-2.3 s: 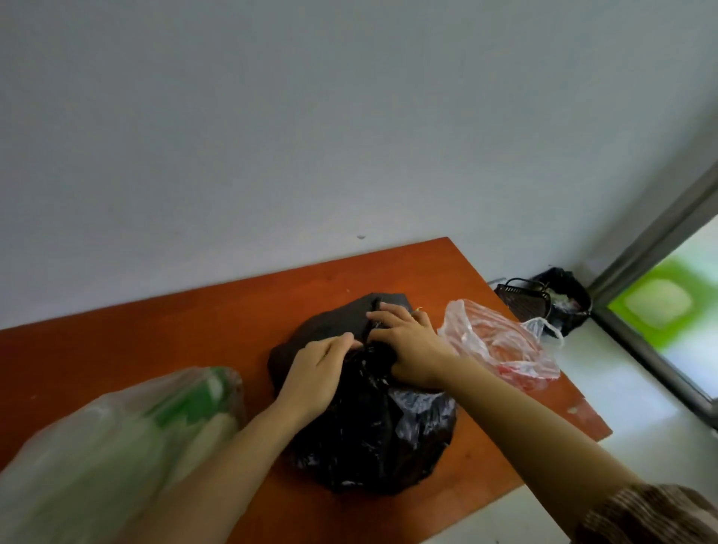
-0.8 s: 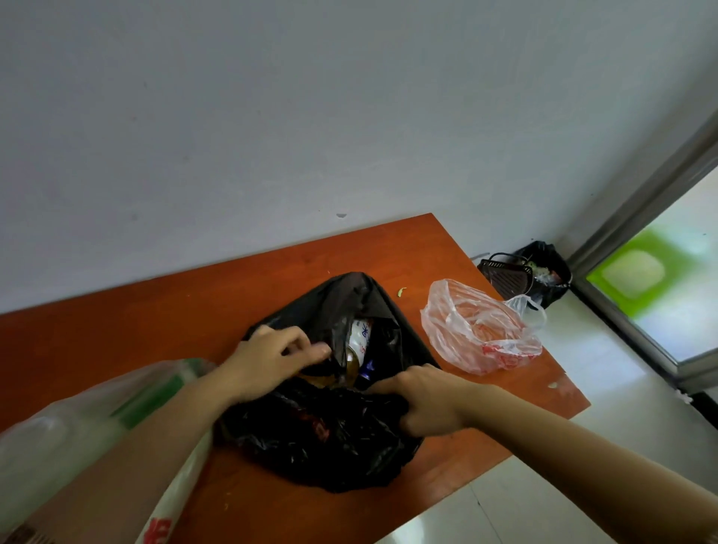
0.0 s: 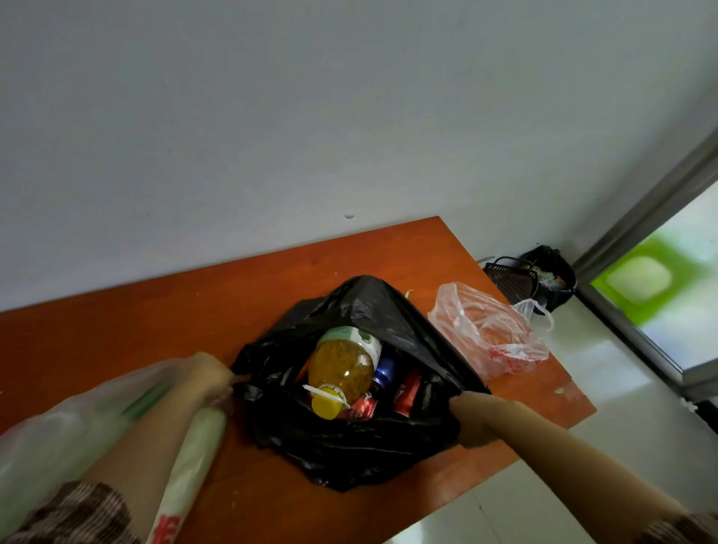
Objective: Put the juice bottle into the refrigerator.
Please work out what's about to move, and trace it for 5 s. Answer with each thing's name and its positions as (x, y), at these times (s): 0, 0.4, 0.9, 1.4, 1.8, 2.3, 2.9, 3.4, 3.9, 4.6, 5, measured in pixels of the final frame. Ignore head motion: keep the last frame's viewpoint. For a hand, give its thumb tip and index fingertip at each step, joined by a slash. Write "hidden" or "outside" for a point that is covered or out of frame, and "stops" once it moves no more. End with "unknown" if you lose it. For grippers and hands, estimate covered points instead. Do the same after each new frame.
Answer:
black plastic bag: (353, 387) (358, 400) (344, 404) (345, 392) (357, 366) (357, 366) (357, 366) (357, 366) (357, 366) (357, 366) hidden
juice bottle with yellow cap: (342, 366) (342, 366) (342, 366) (342, 366) (349, 350) (353, 346) (404, 259) (406, 254) (402, 265) outside hidden
left hand: (237, 377)/(233, 384) (325, 328)/(338, 302) (292, 323)/(302, 310) (285, 421)/(279, 358) (322, 426)/(308, 389) (334, 394)/(316, 349) (408, 284)/(387, 232) (418, 288)/(395, 233) (419, 300)/(392, 242) outside unknown
right hand: (460, 435)/(458, 431) (404, 334)/(389, 301) (396, 323)/(402, 299) (407, 437)/(394, 368) (348, 423)/(333, 383) (349, 413)/(332, 375) (409, 231)/(427, 194) (400, 220)/(418, 218) (399, 238)/(419, 229) outside unknown

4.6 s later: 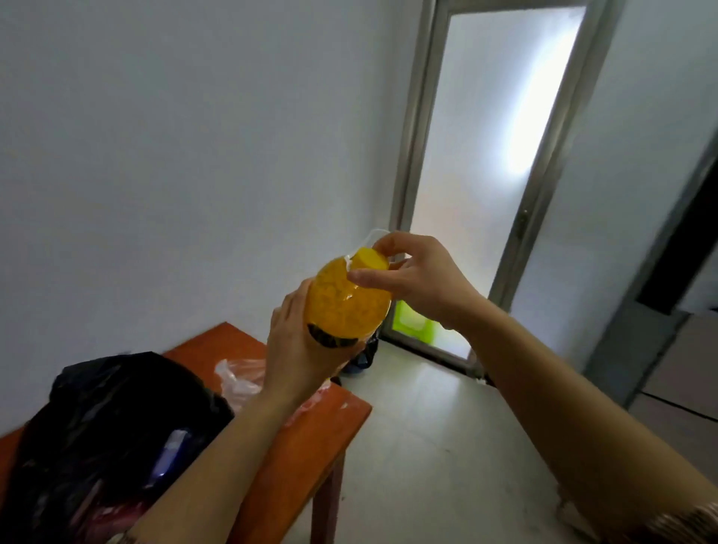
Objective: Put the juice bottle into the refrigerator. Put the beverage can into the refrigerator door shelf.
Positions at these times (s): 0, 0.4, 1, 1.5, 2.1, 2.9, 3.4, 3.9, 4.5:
juice bottle with yellow cap: (348, 302) outside outside outside outside outside outside outside outside
left hand: (367, 344)/(319, 280) outside/(683, 316) outside outside outside outside outside outside outside
right hand: (348, 271)/(364, 256) outside outside outside outside outside outside outside outside

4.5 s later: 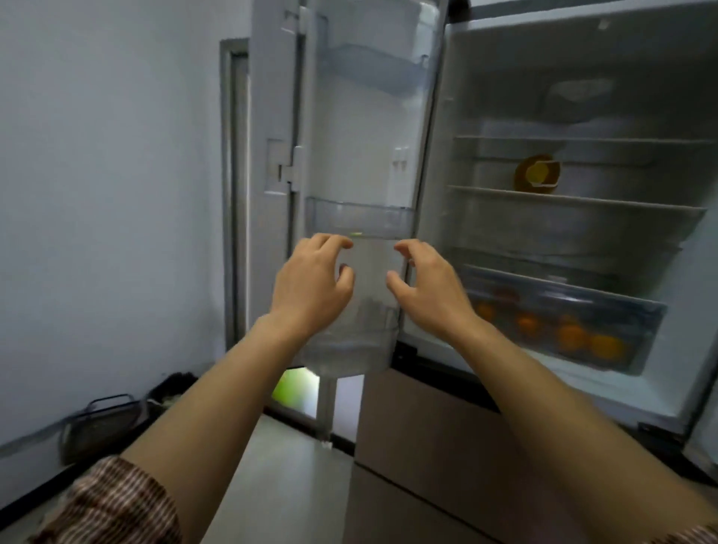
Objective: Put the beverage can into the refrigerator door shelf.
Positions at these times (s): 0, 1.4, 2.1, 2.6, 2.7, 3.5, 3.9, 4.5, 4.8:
red cola can: hidden hidden outside outside outside outside outside outside (61, 403)
red cola can: hidden hidden outside outside outside outside outside outside (78, 478)
left hand: (343, 263)/(346, 241) outside outside outside outside outside outside outside (32, 439)/(95, 335)
right hand: (387, 271)/(393, 244) outside outside outside outside outside outside outside (52, 476)/(133, 423)

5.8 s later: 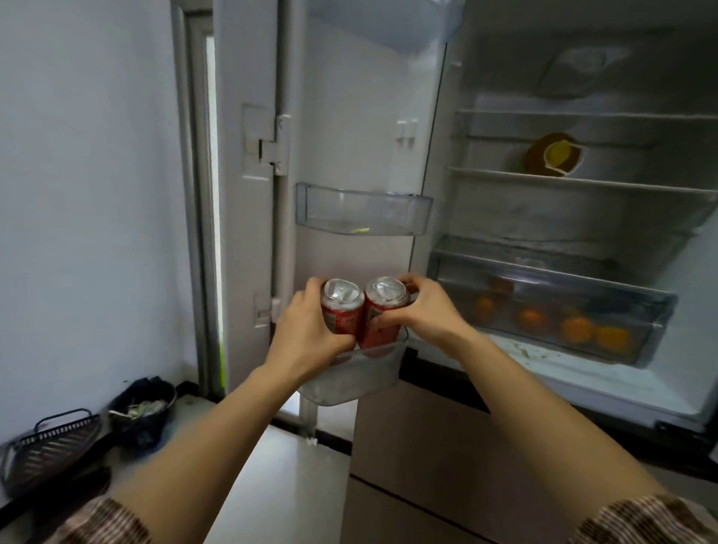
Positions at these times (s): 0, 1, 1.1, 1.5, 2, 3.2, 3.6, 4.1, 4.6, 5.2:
red cola can: (342, 314) (327, 345) stops
red cola can: (383, 314) (369, 343) stops
left hand: (355, 341)/(335, 291) (323, 317)/(313, 296) (289, 317)/(287, 291) outside outside unknown
right hand: (374, 326)/(388, 292) (356, 308)/(357, 279) (332, 310)/(332, 284) (48, 422)/(61, 378) outside outside outside outside unknown

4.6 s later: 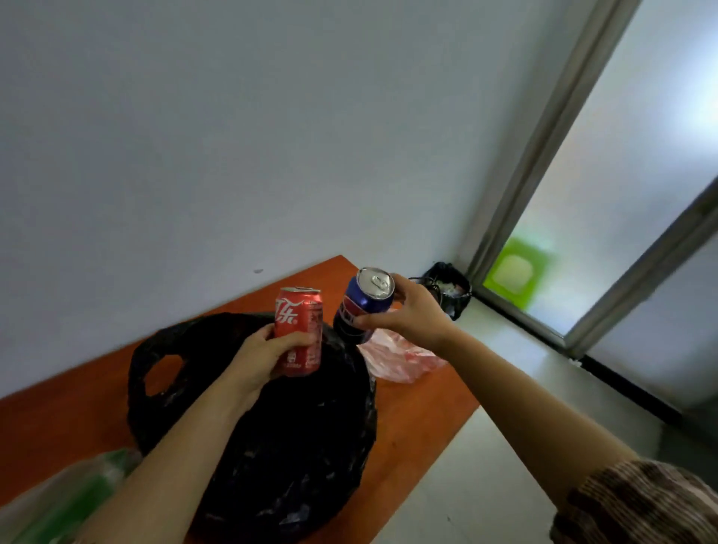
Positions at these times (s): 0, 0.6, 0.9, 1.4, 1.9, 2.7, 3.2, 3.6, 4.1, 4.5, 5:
red cola can: (297, 331) outside outside outside outside outside outside stops
blue Pepsi can: (363, 305) outside outside outside hidden outside outside stops
left hand: (317, 340)/(305, 325) outside outside outside outside outside outside outside outside (649, 405)/(612, 374) (341, 429)/(320, 417)
right hand: (356, 324)/(366, 284) outside outside outside unknown

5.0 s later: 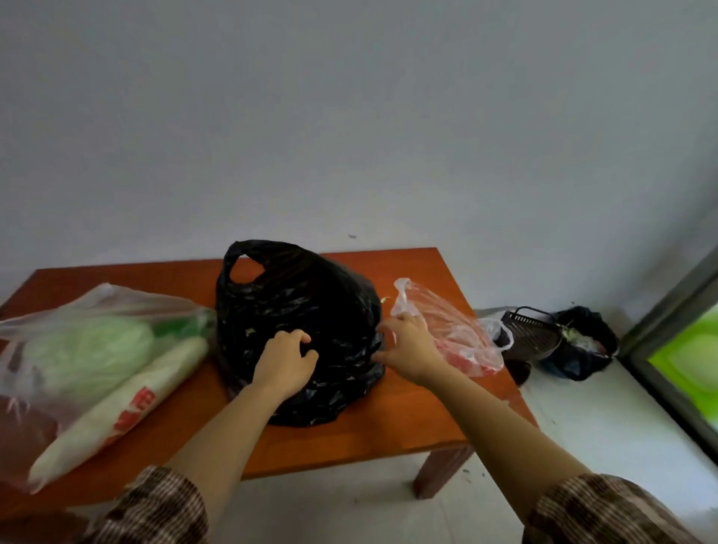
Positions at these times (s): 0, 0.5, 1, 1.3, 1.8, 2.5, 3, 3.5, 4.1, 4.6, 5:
black plastic bag: (298, 333) (294, 331) (303, 336) (297, 327) (285, 322) (272, 297) hidden hidden hidden hidden hidden
red cola can: hidden hidden (350, 357) (361, 356) (310, 332) (425, 275) hidden hidden hidden hidden hidden
left hand: (311, 345)/(306, 333) (301, 368)/(298, 368) (331, 353)/(331, 354) (365, 368)/(350, 368) (312, 334)/(311, 340) (423, 285)/(431, 285) unknown
right hand: (372, 354)/(375, 329) (362, 376)/(361, 376) (390, 389)/(383, 392) (399, 382)/(387, 374) (389, 374)/(384, 363) (481, 293)/(478, 296) unknown

